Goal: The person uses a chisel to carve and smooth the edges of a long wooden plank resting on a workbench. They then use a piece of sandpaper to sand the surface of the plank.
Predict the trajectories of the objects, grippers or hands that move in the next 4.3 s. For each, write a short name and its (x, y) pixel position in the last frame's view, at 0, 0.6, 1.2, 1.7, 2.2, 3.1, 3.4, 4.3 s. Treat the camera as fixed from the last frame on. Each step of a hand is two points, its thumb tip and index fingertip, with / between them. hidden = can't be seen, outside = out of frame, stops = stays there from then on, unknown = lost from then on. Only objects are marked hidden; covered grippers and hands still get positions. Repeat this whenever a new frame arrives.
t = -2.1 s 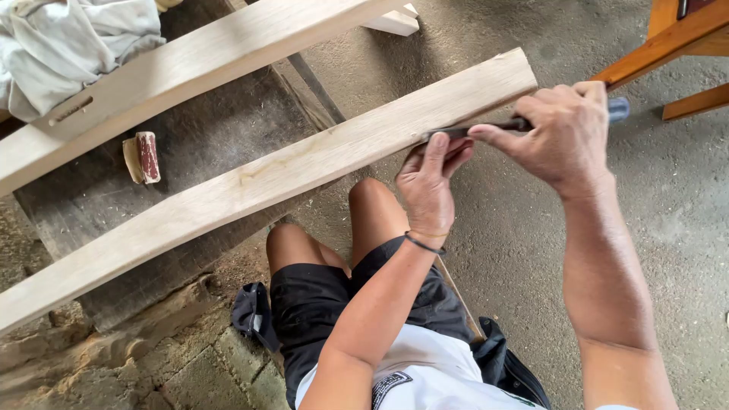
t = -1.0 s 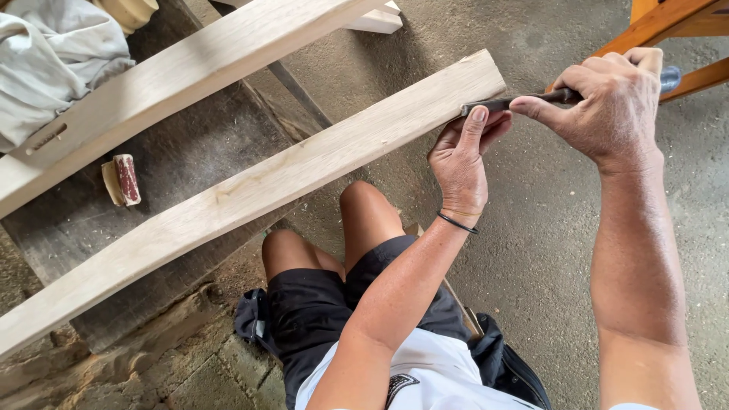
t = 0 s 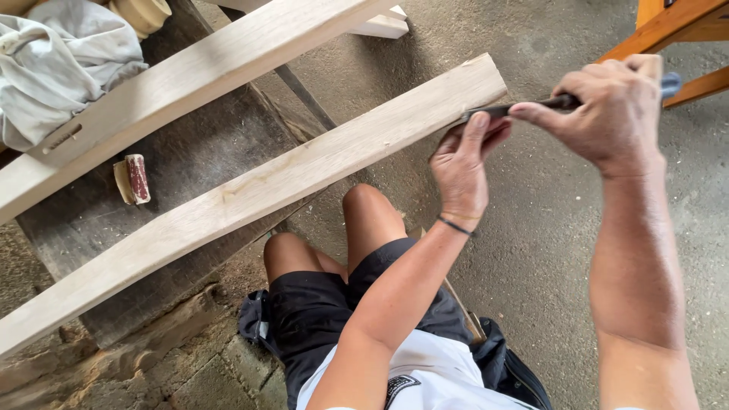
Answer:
dark-handled metal chisel: (564, 102) (592, 87) (594, 86) (554, 96) (496, 125) (417, 156) (381, 173) (482, 146)
left hand: (483, 119)/(488, 114) (504, 103)/(509, 102) (503, 104)/(509, 105) (466, 119)/(474, 116) (416, 143)/(423, 141) (350, 177)/(358, 176) (319, 192)/(328, 194) (411, 152)/(418, 148)
right hand: (510, 114)/(556, 104) (537, 96)/(586, 90) (537, 96)/(592, 90) (498, 111)/(557, 102) (446, 136)/(504, 126) (375, 169)/(423, 158) (338, 184)/(383, 171) (468, 144)/(494, 143)

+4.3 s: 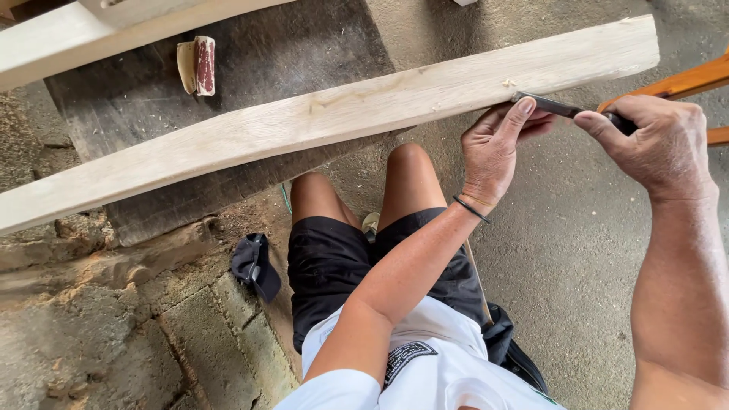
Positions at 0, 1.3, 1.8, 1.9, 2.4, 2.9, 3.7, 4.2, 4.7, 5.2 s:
dark-handled metal chisel: (604, 117) (528, 117) (481, 122) (470, 124) (408, 137) (419, 152) (411, 145) (409, 144) (395, 143) (380, 145)
left hand: (528, 106)/(535, 104) (447, 121)/(456, 118) (403, 127)/(412, 129) (392, 130)/(403, 131) (335, 141)/(347, 144) (360, 137)/(370, 139) (346, 136)/(357, 142) (344, 135)/(355, 142) (329, 140)/(342, 148) (316, 142)/(328, 148)
right hand: (579, 115)/(605, 121) (505, 117)/(550, 124) (461, 122)/(506, 125) (451, 124)/(494, 126) (393, 137)/(431, 140) (418, 160)/(419, 147) (408, 146)/(413, 140) (408, 145)/(412, 135) (392, 145)/(397, 141) (381, 149)/(385, 141)

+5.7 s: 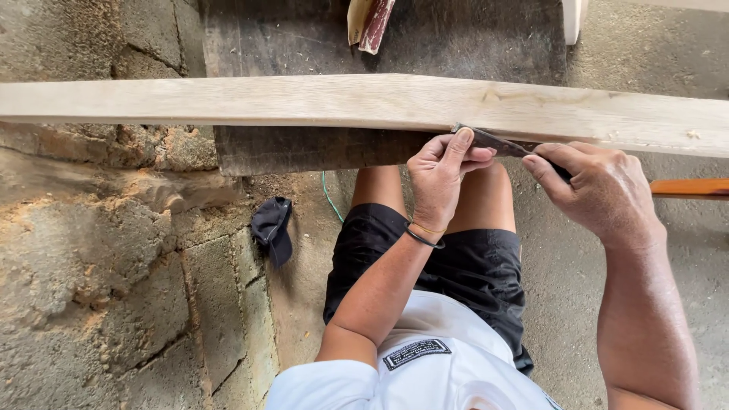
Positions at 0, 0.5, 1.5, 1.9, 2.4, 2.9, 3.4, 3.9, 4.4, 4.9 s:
dark-handled metal chisel: (538, 158) (488, 150) (455, 163) (450, 161) (442, 159) (430, 158) (400, 154) (357, 157) (433, 162) (414, 156)
left hand: (467, 134)/(474, 146) (420, 128)/(428, 140) (387, 129)/(398, 138) (384, 128)/(395, 136) (374, 128)/(384, 134) (361, 127)/(373, 136) (330, 127)/(342, 134) (285, 132)/(295, 138) (363, 130)/(373, 140) (343, 129)/(357, 137)
right hand: (533, 158)/(535, 156) (485, 153)/(488, 146) (477, 190)/(474, 155) (473, 189)/(471, 154) (465, 186)/(462, 155) (455, 185)/(450, 152) (423, 180)/(415, 148) (380, 178)/(365, 152) (454, 186)/(452, 155) (436, 182)/(431, 151)

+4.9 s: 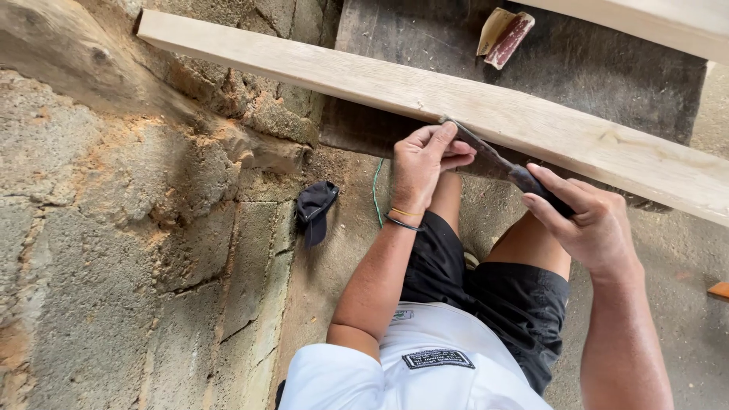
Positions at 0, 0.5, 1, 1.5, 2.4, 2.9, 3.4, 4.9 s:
dark-handled metal chisel: (514, 170) (509, 166) (485, 158) (441, 146) (365, 117) (383, 141) (381, 128) (694, 284)
left hand: (450, 127)/(460, 137) (446, 126)/(454, 134) (423, 118)/(433, 129) (380, 110)/(390, 118) (308, 86)/(320, 93) (326, 110)/(336, 117) (327, 96)/(337, 103) (585, 230)/(587, 176)
right hand: (529, 200)/(533, 169) (526, 193)/(528, 165) (501, 184)/(504, 155) (460, 170)/(458, 142) (379, 140)/(377, 114) (403, 167)/(401, 139) (397, 152)/(396, 128) (690, 317)/(708, 287)

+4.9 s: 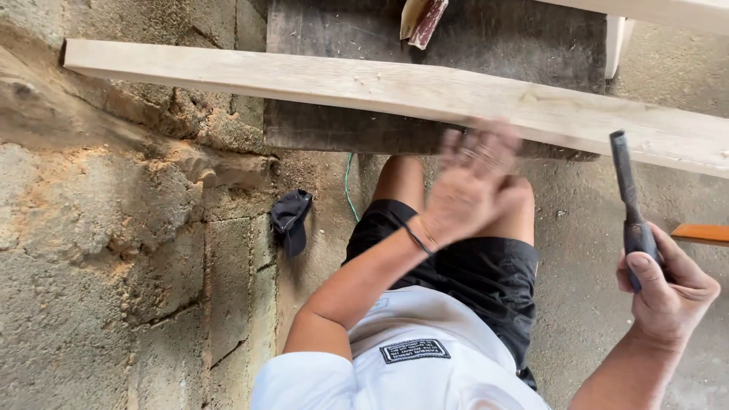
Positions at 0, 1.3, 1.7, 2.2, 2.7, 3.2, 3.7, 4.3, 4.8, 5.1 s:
dark-handled metal chisel: (634, 221) (589, 201) (560, 191) (487, 158) (479, 153) (476, 152) (479, 151) (446, 142) (476, 152) (467, 148)
left hand: (528, 187)/(518, 135) (492, 170)/(459, 122) (420, 137)/(371, 103) (424, 124)/(425, 125) (415, 118)/(420, 122) (413, 117)/(418, 123) (417, 117)/(421, 122) (381, 111)/(386, 116) (412, 118)/(415, 124) (403, 115)/(406, 122)
right hand: (635, 252)/(648, 223) (595, 226)/(608, 201) (569, 219)/(581, 191) (508, 186)/(512, 156) (499, 180)/(503, 151) (497, 179)/(501, 149) (500, 179)/(504, 149) (467, 169)/(466, 137) (498, 179)/(500, 150) (488, 174)/(490, 146)

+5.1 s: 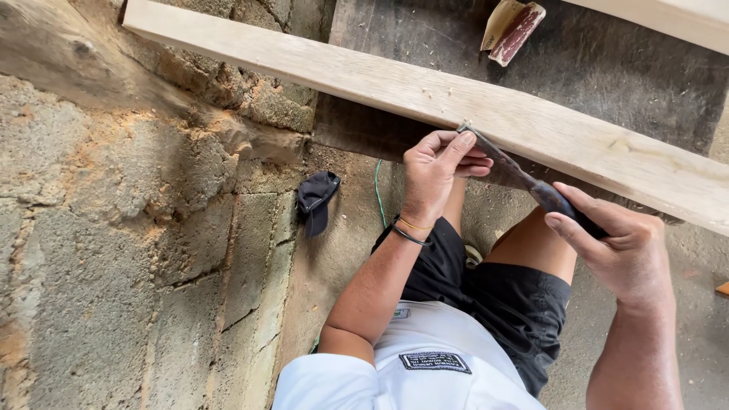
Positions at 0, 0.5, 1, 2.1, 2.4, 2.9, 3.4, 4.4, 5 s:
dark-handled metal chisel: (535, 187) (519, 179) (507, 172) (697, 290) (677, 270) (669, 257) (667, 251) (669, 252) (627, 226)
left hand: (470, 137)/(472, 144) (451, 131)/(455, 139) (439, 126)/(442, 132) (581, 218)/(564, 163) (615, 216)/(615, 214) (607, 189)/(604, 198) (600, 185)/(598, 195) (601, 185)/(603, 194) (557, 168)/(558, 177)
right hand: (554, 220)/(562, 189) (537, 212)/(543, 182) (524, 205)/(529, 170) (704, 322)/(727, 294) (686, 311)/(717, 280) (676, 292)/(698, 261) (677, 287)/(695, 253) (684, 282)/(701, 251) (646, 262)/(657, 227)

